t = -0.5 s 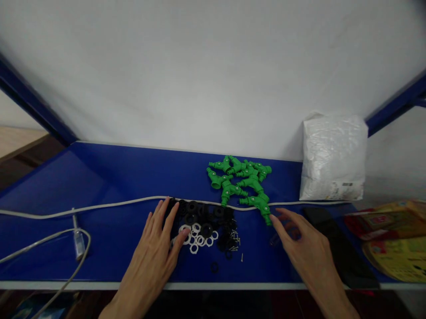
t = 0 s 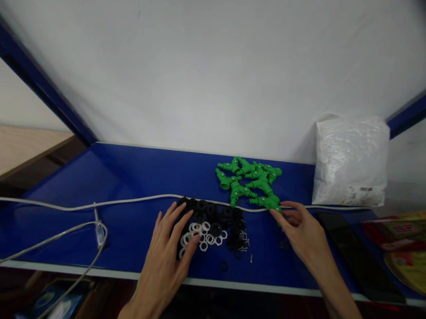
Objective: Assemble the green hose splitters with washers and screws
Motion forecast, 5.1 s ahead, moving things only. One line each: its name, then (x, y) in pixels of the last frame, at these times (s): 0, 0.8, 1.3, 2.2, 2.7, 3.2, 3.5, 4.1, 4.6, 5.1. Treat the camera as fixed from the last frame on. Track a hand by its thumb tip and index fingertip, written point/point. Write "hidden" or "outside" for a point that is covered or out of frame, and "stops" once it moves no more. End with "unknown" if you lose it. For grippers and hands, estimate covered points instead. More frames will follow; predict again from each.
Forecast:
green Y-shaped hose splitter: (272, 204) (272, 197) (266, 199) (259, 205) (240, 170) (238, 181) (238, 181) (238, 182) (238, 183) (235, 183)
left hand: (193, 236)/(193, 213) (216, 264)/(223, 251) (215, 260)/(219, 257) (215, 252)/(221, 242) (230, 175)/(233, 165) (226, 178)/(227, 171) stops
right hand: (272, 208)/(280, 205) (280, 208)/(288, 208) (275, 215)/(283, 214) (269, 215)/(274, 210) (243, 181)/(250, 167) (244, 182)/(239, 173) (243, 181)/(239, 174) (242, 182)/(240, 175) (243, 184)/(240, 176) (238, 186)/(236, 178)

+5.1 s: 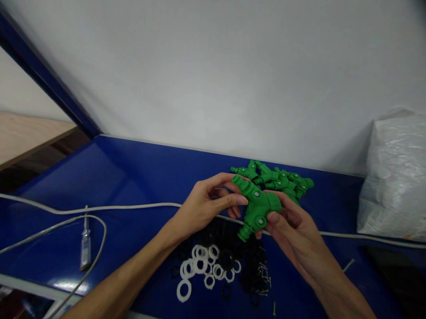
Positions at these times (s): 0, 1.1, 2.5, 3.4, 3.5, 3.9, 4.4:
green Y-shaped hose splitter: (259, 205) (225, 178) (228, 181) (233, 192) (233, 192) (232, 190) (237, 199)
small black valve knob: hidden hidden (252, 233) (261, 187) (261, 188) (267, 187) (266, 191)
left hand: (249, 201)/(248, 187) (221, 164)/(232, 161) (226, 170)/(235, 161) (232, 179)/(244, 170) (233, 178)/(244, 169) (231, 178)/(244, 169) (235, 184)/(249, 174)
right hand: (265, 211)/(260, 195) (239, 260)/(236, 258) (252, 235)/(248, 231) (256, 195)/(261, 181) (260, 194)/(263, 180) (264, 194)/(267, 181) (262, 196)/(267, 184)

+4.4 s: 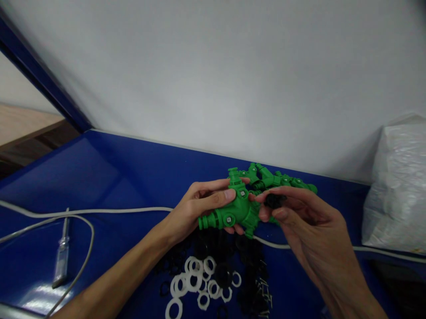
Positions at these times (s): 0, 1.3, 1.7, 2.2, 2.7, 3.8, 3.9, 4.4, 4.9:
green Y-shaped hose splitter: (238, 208) (238, 215) (236, 217) (236, 216) (237, 214) stops
small black valve knob: (274, 201) (262, 204) (254, 207) (253, 207) (256, 204) (254, 204) (254, 204) (253, 207) (251, 207)
left hand: (237, 192)/(253, 180) (242, 194)/(255, 191) (246, 196)/(256, 196) (243, 194)/(254, 204) (244, 202)/(248, 197) (245, 201)/(242, 218) (245, 202)/(241, 219) (243, 203)/(242, 219) (242, 201)/(231, 227)
right hand: (269, 208)/(274, 193) (258, 211)/(265, 193) (254, 210)/(255, 201) (251, 209)/(252, 202) (249, 211)/(258, 214) (246, 210)/(256, 218) (246, 210)/(256, 218) (243, 210)/(249, 217) (248, 210)/(246, 218)

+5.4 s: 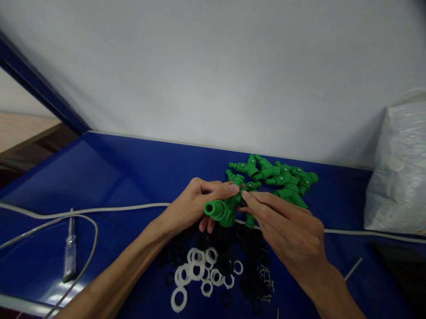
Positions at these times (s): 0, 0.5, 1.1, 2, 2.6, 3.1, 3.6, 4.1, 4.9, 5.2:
green Y-shaped hose splitter: (228, 204) (228, 204) (227, 205) (227, 204) (230, 204) (232, 207) (232, 207) (229, 204) (225, 216) (230, 222)
small black valve knob: (244, 202) (243, 201) (245, 196) (242, 199) (247, 195) (247, 194) (251, 195) (258, 195) (262, 205) (266, 207)
left hand: (239, 186)/(228, 215) (239, 186)/(232, 213) (238, 181)/(243, 201) (240, 182)/(228, 215) (241, 183)/(246, 189) (237, 188)/(244, 177) (240, 185)/(253, 171) (229, 175)/(243, 169) (219, 184)/(241, 178) (220, 192)/(244, 184)
right hand: (251, 208)/(236, 203) (252, 208)/(233, 198) (252, 200)/(239, 190) (255, 208)/(232, 192) (251, 197)/(242, 191) (254, 198)/(247, 184) (249, 205)/(253, 185) (254, 211)/(264, 183) (255, 223)/(271, 190) (260, 224)/(269, 189)

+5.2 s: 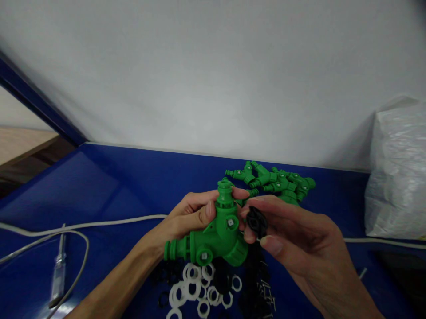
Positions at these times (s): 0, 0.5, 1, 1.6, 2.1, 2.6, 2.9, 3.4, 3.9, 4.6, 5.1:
green Y-shaped hose splitter: (222, 238) (223, 238) (222, 228) (223, 225) (221, 218) (227, 221) (227, 219) (226, 219) (222, 217) (224, 217) (226, 220)
small black valve knob: (256, 222) (257, 221) (255, 216) (244, 211) (239, 207) (245, 208) stops
left hand: (211, 207)/(237, 196) (215, 203)/(238, 195) (219, 196)/(242, 191) (230, 194)/(242, 190) (230, 193)/(235, 207) (234, 200)/(231, 222) (232, 197)/(225, 225) (232, 196)/(220, 226) (227, 187)/(237, 205) (230, 192)/(227, 217) (233, 194)/(226, 224)
right hand: (253, 240)/(258, 204) (254, 235)/(256, 202) (254, 231)/(254, 199) (246, 221)/(241, 203) (249, 216)/(235, 204) (249, 209)/(241, 206) (248, 211)/(241, 208) (249, 215)/(241, 210) (248, 214)/(244, 206) (250, 214)/(241, 212) (247, 214)/(241, 211)

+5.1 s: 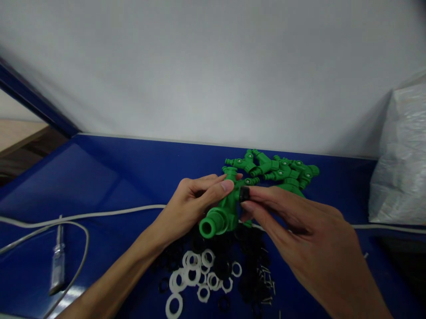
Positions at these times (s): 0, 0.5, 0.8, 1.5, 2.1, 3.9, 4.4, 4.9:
green Y-shaped hose splitter: (225, 208) (228, 215) (227, 212) (232, 201) (227, 200) (210, 189) (214, 195) (220, 198)
small black valve knob: (244, 194) (246, 196) (246, 196) (237, 189) (229, 184) (211, 172) (217, 179) (225, 181)
small silver screw: hidden hidden hidden hidden hidden hidden (260, 220) (224, 192)
left hand: (232, 181)/(225, 213) (237, 189)/(230, 212) (236, 189)/(236, 208) (246, 197)/(249, 172) (234, 185)/(240, 181) (203, 162)/(231, 165) (212, 167)/(234, 173) (226, 178)/(236, 183)
right hand: (248, 202)/(242, 199) (245, 202)/(244, 212) (244, 200)/(243, 214) (247, 199)/(237, 183) (240, 202)/(232, 187) unknown

